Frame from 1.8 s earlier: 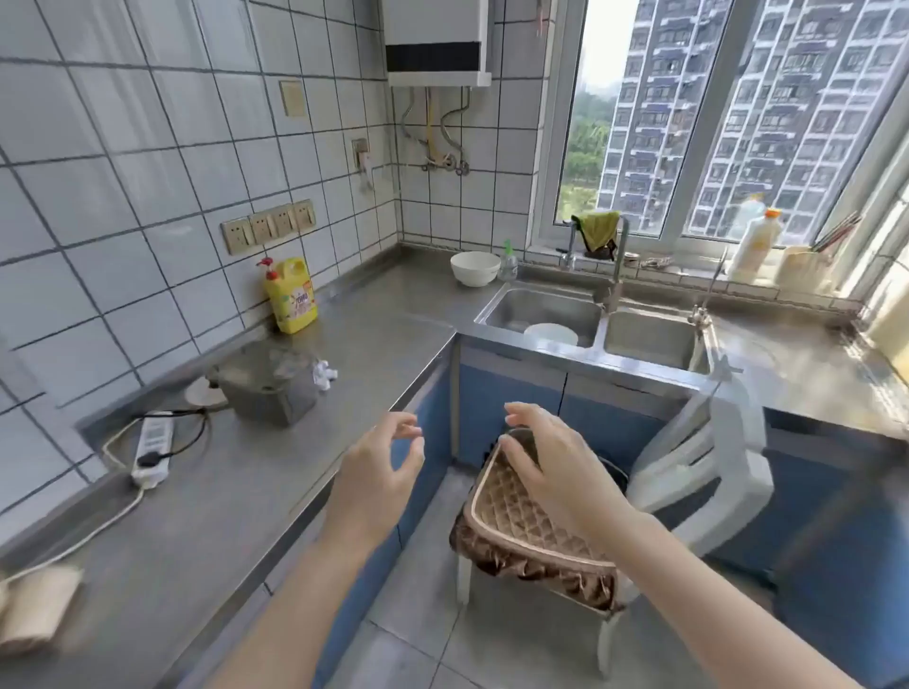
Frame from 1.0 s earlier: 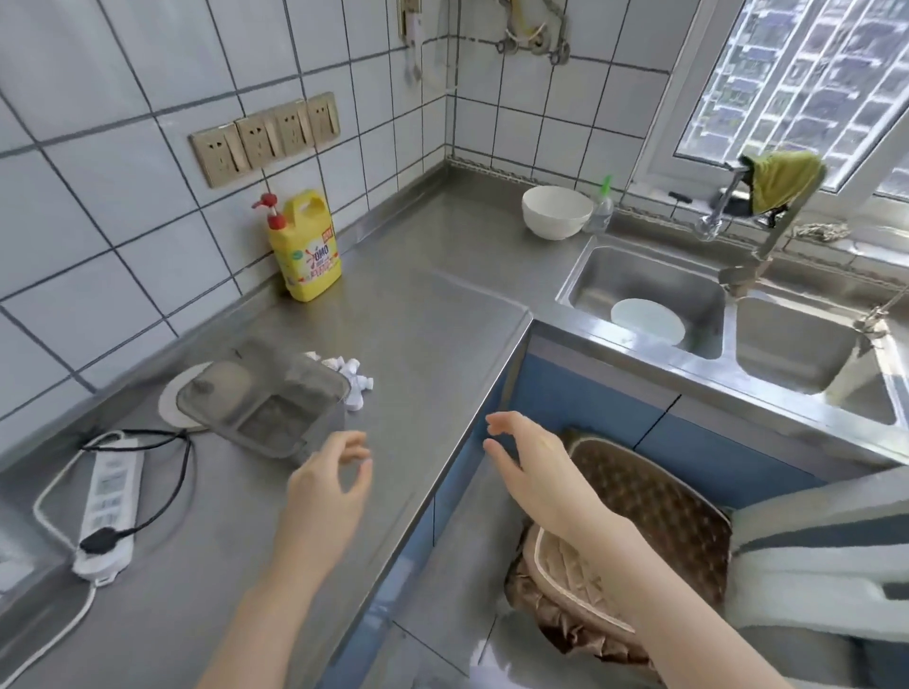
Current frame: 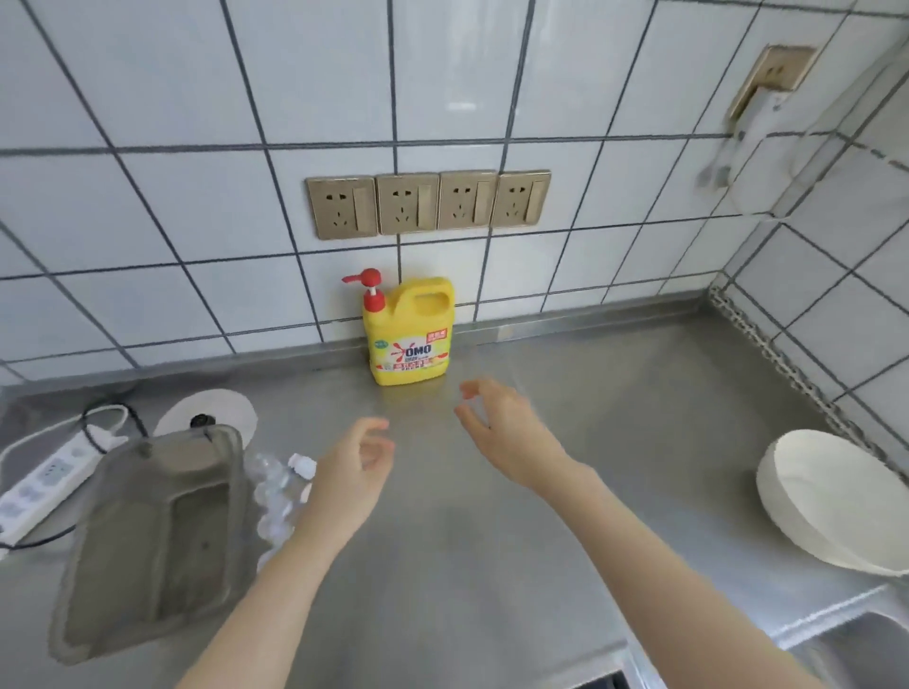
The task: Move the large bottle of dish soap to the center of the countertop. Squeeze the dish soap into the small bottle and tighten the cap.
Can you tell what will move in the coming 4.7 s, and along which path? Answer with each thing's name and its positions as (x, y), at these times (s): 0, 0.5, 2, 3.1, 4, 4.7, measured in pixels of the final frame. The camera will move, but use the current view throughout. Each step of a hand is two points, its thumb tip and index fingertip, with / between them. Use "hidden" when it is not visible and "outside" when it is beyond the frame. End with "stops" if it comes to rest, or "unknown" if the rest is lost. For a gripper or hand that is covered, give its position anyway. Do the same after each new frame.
large yellow dish soap bottle with red pump: (409, 335) (407, 335) (441, 482) (436, 499) stops
small clear bottle with white base: (267, 561) (267, 561) (267, 561) (267, 561) (275, 555) (326, 522)
left hand: (389, 447)/(392, 427) (388, 343)/(371, 323) (429, 510)/(398, 458) (426, 529)/(390, 477) (296, 578)/(255, 565) (346, 549)/(325, 537)
right hand: (460, 405)/(463, 388) (410, 285)/(415, 268) (427, 458)/(423, 433) (419, 466)/(435, 452) (399, 480)/(391, 445) (398, 479)/(391, 451)

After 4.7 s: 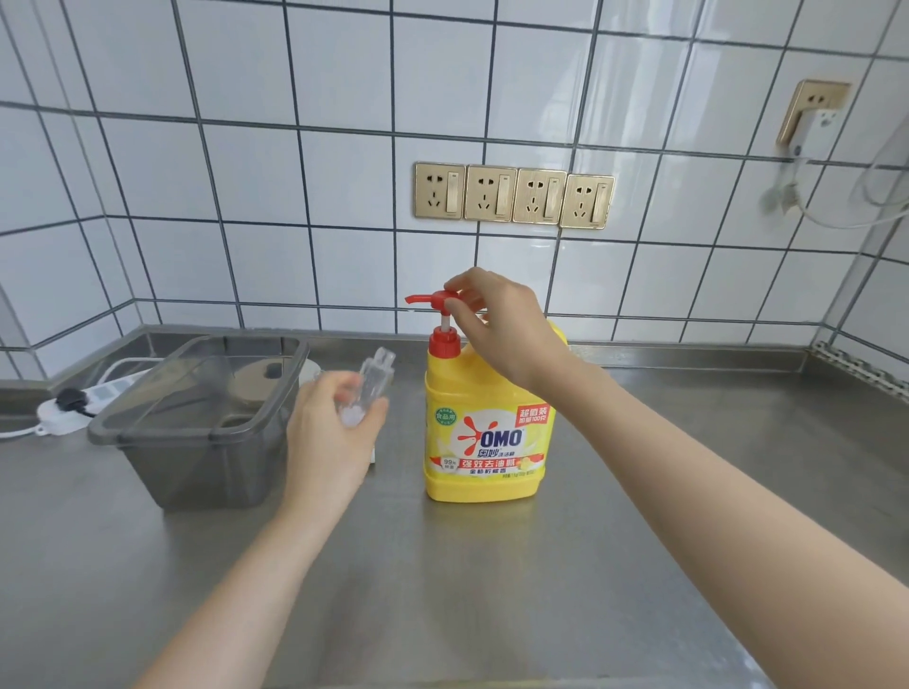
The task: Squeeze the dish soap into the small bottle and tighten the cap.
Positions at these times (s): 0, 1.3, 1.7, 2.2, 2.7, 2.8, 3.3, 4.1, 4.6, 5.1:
small clear bottle with white base: (368, 386) (375, 323) (377, 339) (375, 324) (377, 330) (377, 333) (374, 334) (378, 333) (375, 323) (376, 322)
left hand: (382, 400)/(365, 382) (367, 347)/(359, 310) (370, 360)/(363, 325) (370, 347)/(362, 309) (371, 351)/(365, 315) (371, 356)/(366, 318) (372, 359)/(364, 319) (372, 354)/(366, 315) (372, 347)/(363, 308) (372, 344)/(364, 307)
right hand: (451, 295)/(448, 282) (435, 301)/(434, 319) (442, 312)/(441, 324) (430, 285)/(431, 297) (430, 297)/(434, 319) (434, 304)/(437, 319) (430, 297)/(429, 318) (442, 302)/(439, 314) (437, 288)/(439, 306) (420, 290)/(428, 310)

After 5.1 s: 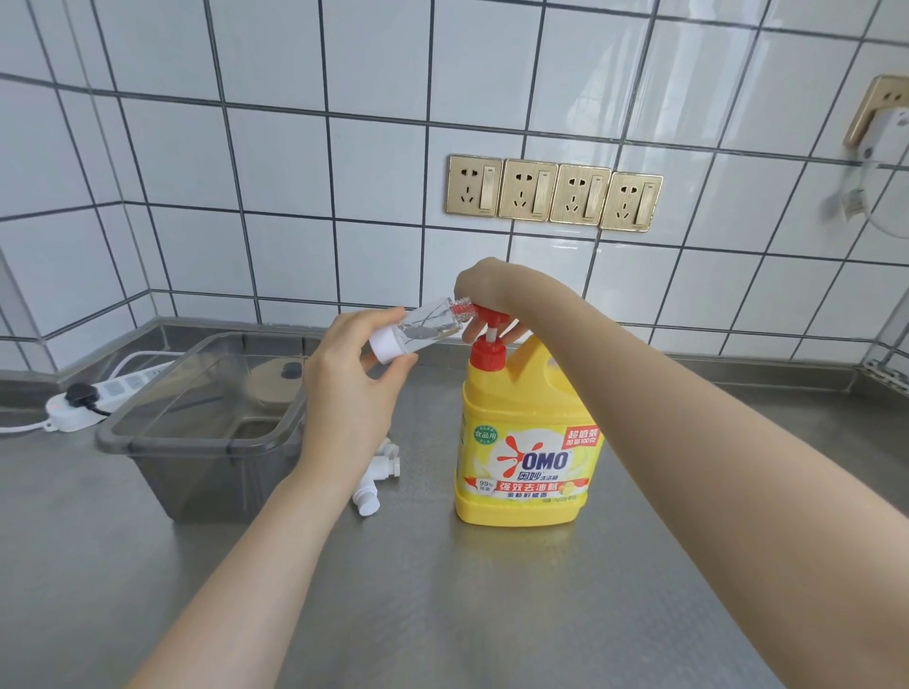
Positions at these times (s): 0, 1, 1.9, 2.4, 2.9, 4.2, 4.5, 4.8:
small clear bottle with white base: (413, 328) (413, 327) (413, 350) (412, 330) (412, 341) (412, 343) (410, 351) (411, 331)
left hand: (409, 353)/(402, 312) (409, 351)/(402, 307) (408, 375)/(402, 332) (410, 353)/(401, 310) (408, 365)/(402, 323) (406, 368)/(400, 326) (406, 374)/(399, 334) (409, 357)/(399, 314)
right hand: (460, 293)/(467, 315) (470, 287)/(469, 304) (472, 311)/(475, 316) (466, 284)/(467, 303) (476, 309)/(480, 319) (471, 306)/(473, 315) (477, 308)/(471, 327) (476, 290)/(473, 311)

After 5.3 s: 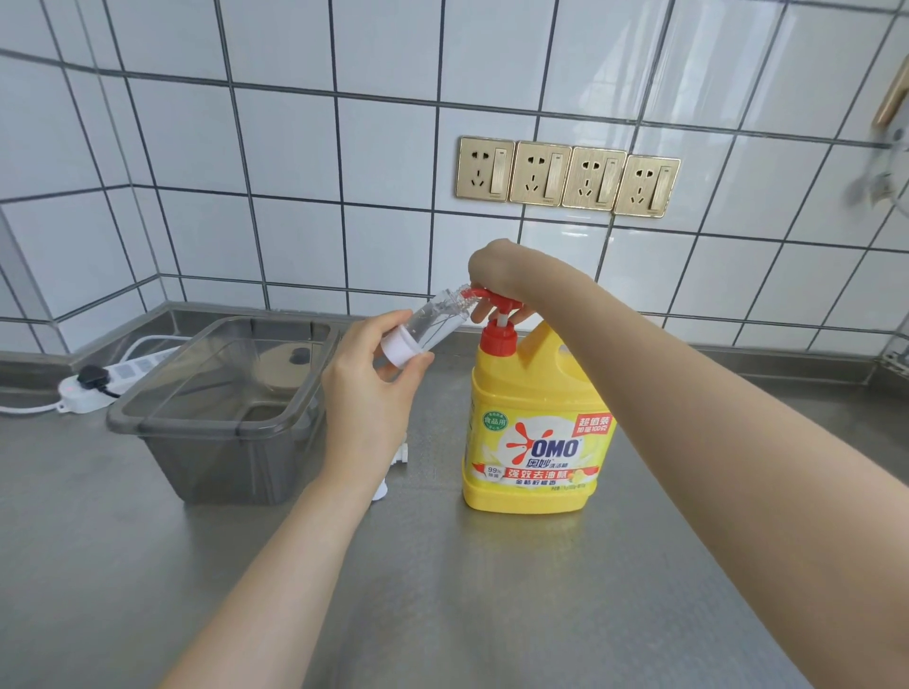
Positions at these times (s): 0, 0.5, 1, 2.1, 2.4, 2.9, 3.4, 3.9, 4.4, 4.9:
small clear bottle with white base: (423, 327) (421, 342) (422, 335) (348, 408) (321, 490) (325, 493) (332, 495) (352, 511) (355, 521) (357, 520)
small white bottle cap: (379, 490) (379, 490) (379, 490) (379, 490) (379, 490) (369, 482) (386, 439) (376, 473) (385, 475) (387, 484)
left hand: (424, 354)/(411, 315) (422, 368)/(409, 333) (422, 360)/(409, 324) (376, 444)/(348, 413) (342, 516)/(321, 472) (336, 530)/(326, 492) (341, 531)/(328, 490) (354, 546)/(351, 501) (362, 552)/(359, 510) (364, 551)/(359, 504)
right hand: (480, 282)/(478, 305) (487, 294)/(488, 298) (484, 283)/(477, 302) (418, 228)/(404, 239) (383, 389)/(382, 404) (358, 477)/(379, 481) (393, 449)/(387, 420) (382, 478)/(355, 457) (383, 494)/(377, 473) (362, 467)/(392, 469)

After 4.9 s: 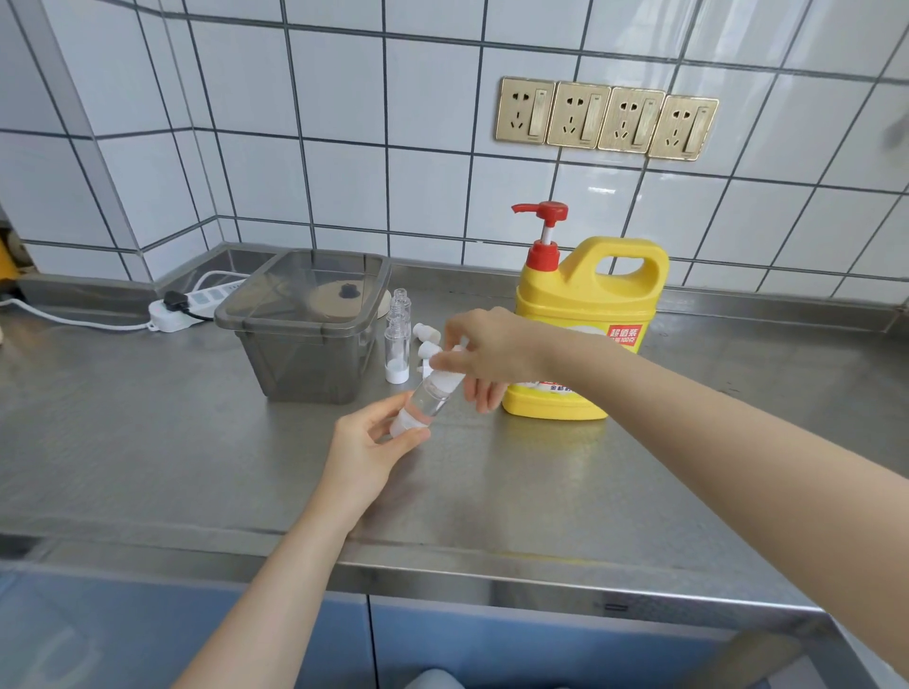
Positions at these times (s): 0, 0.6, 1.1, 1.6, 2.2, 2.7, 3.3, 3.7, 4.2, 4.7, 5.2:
small clear bottle with white base: (422, 405) (423, 406) (422, 404) (423, 407) (489, 400) (662, 403) (658, 358) (651, 350) stops
small clear bottle with white base: (396, 351) (396, 351) (396, 351) (396, 351) (396, 351) (409, 355) (401, 346) (408, 356) (466, 322) (488, 248) (491, 229)
small white bottle cap: (449, 374) (450, 377) (450, 370) (452, 373) (505, 352) (679, 365) (670, 328) (663, 319) hidden hidden hidden
left hand: (428, 430)/(424, 391) (428, 432)/(427, 392) (426, 430)/(423, 390) (427, 433)/(421, 390) (503, 422)/(501, 400) (431, 382)/(408, 368) (403, 359)/(385, 347) (408, 369)/(390, 355) (473, 333)/(453, 313) (493, 265)/(475, 237) (474, 258)/(473, 207)
right hand: (430, 356)/(451, 365) (430, 362)/(462, 379) (440, 383)/(433, 358) (425, 367)/(456, 389) (483, 385)/(491, 373) (658, 386)/(667, 371) (655, 351)/(669, 342) (651, 362)/(671, 347) (671, 283)/(662, 262) (588, 185)/(565, 172) (538, 181)/(525, 200)

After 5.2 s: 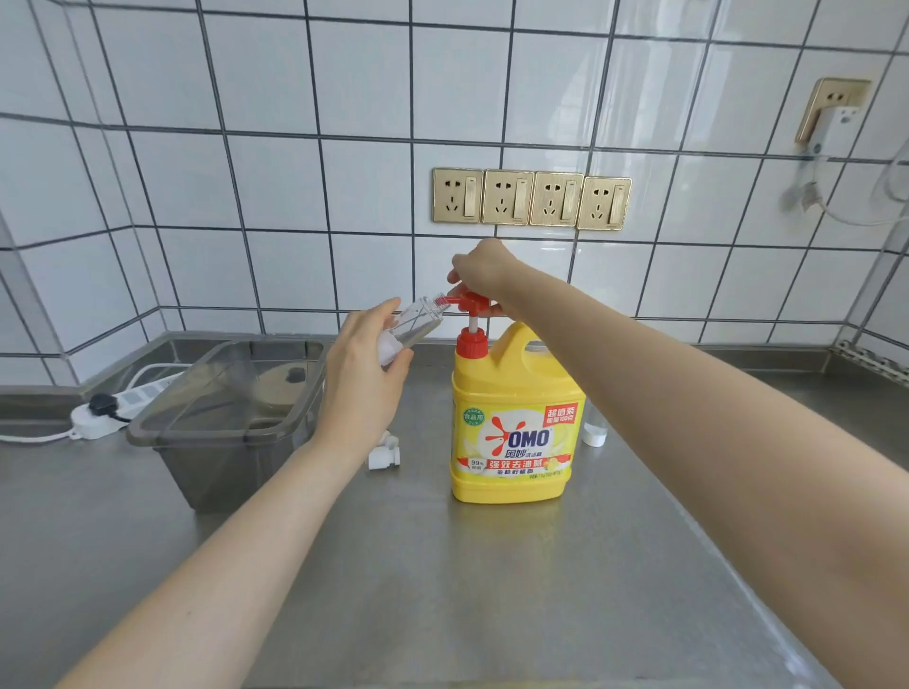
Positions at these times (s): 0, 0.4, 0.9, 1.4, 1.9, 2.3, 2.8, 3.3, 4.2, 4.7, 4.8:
left hand: (402, 351)/(396, 302) (405, 350)/(396, 313) (407, 358)/(394, 322) (406, 345)/(397, 306) (407, 361)/(398, 322) (408, 352)/(397, 315) (407, 345)/(397, 307) (407, 361)/(400, 322) (408, 347)/(399, 307) (409, 363)/(400, 323) (408, 356)/(400, 318)
right hand: (462, 270)/(454, 286) (462, 301)/(458, 328) (461, 318)/(463, 330) (457, 286)/(459, 309) (471, 315)/(469, 324) (465, 297)/(466, 319) (458, 293)/(454, 316) (468, 316)/(465, 319) (461, 298)/(463, 320) (462, 310)/(462, 320) (459, 305)/(460, 321)

